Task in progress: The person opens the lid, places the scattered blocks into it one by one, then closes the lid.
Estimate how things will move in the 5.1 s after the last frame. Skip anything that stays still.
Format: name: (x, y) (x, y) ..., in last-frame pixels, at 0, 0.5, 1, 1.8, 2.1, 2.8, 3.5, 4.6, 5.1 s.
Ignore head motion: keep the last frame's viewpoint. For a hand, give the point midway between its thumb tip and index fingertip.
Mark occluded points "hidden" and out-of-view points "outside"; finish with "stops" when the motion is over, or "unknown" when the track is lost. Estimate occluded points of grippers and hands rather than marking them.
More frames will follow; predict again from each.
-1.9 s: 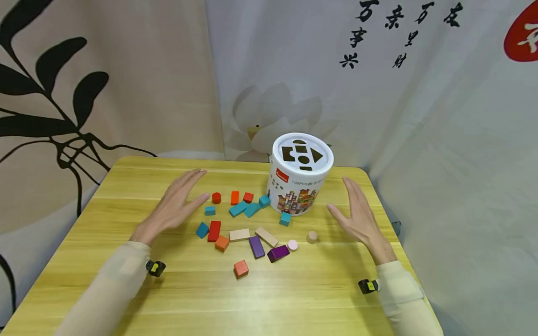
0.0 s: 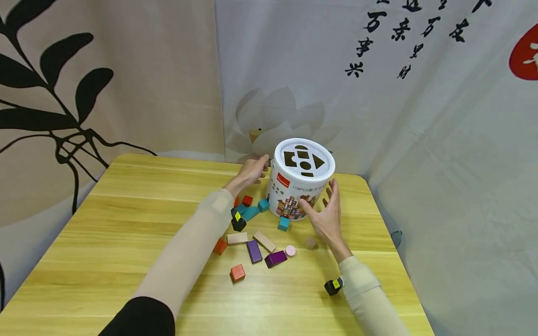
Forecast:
white toy block bucket: (298, 188) (298, 188) (298, 188) (299, 188) (299, 188) (299, 187) (298, 187) (298, 181) (279, 176)
white shape-sorter lid: (304, 159) (304, 159) (304, 159) (304, 159) (304, 159) (304, 159) (305, 158) (305, 150) (283, 144)
left hand: (264, 163) (269, 162) (271, 152) (281, 143) (291, 140) (300, 138) (295, 142) (290, 133) (263, 129)
right hand: (315, 189) (309, 188) (309, 187) (310, 187) (309, 187) (309, 187) (309, 188) (309, 181) (291, 177)

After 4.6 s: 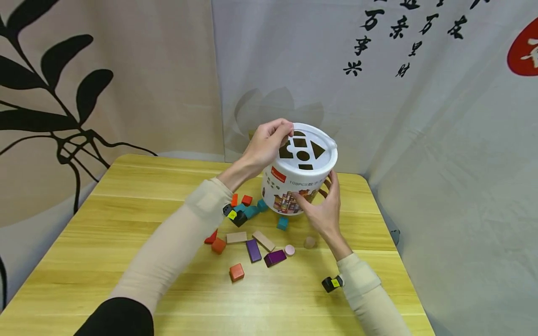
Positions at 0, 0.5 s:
white toy block bucket: (296, 179) (277, 174)
white shape-sorter lid: (303, 148) (281, 143)
left hand: (288, 132) (261, 128)
right hand: (307, 179) (289, 176)

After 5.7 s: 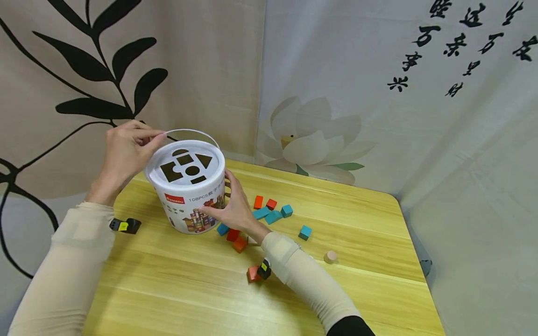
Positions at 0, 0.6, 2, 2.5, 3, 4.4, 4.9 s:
right hand: (208, 187) (208, 187) (222, 176) (199, 180) (186, 190) (180, 191) (180, 191)

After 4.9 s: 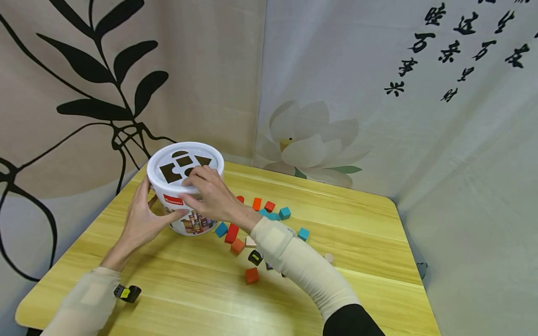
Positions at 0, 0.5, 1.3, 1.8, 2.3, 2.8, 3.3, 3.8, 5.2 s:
white shape-sorter lid: (186, 167) (186, 167) (203, 137) (234, 142) (277, 157) (322, 175) (355, 192) (366, 208) (360, 219)
left hand: (166, 191) (167, 191) (165, 190) (171, 185) (185, 186) (182, 193) stops
right hand: (179, 192) (179, 191) (203, 160) (233, 165) (275, 179) (315, 195) (342, 208) (353, 219) (347, 228)

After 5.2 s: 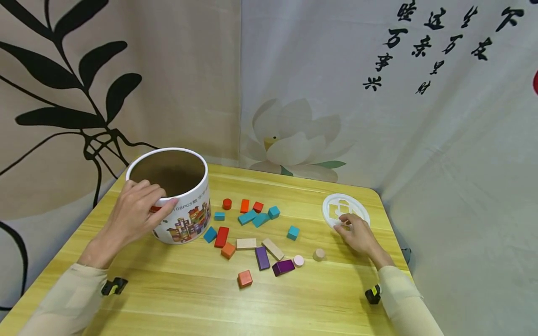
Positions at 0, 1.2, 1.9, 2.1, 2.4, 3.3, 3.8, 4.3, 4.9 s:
natural wood cylinder block: (319, 254) (319, 254) (319, 254) (319, 255) (325, 252) (299, 210) (265, 192) (229, 174) (202, 164)
right hand: (334, 222) (311, 252) (311, 256) (312, 256) (315, 253) (288, 214) (255, 196) (220, 178) (192, 170)

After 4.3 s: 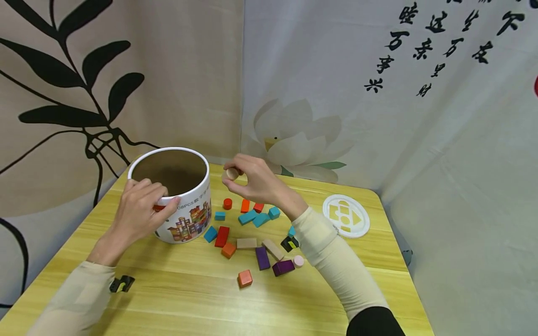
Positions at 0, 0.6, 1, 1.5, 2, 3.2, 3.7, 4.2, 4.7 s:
natural wood cylinder block: (231, 174) (204, 164) (196, 164) hidden hidden hidden hidden hidden hidden
right hand: (222, 178) (194, 169) (188, 172) (177, 163) (175, 163) (248, 198) (277, 212) (284, 229) (285, 237)

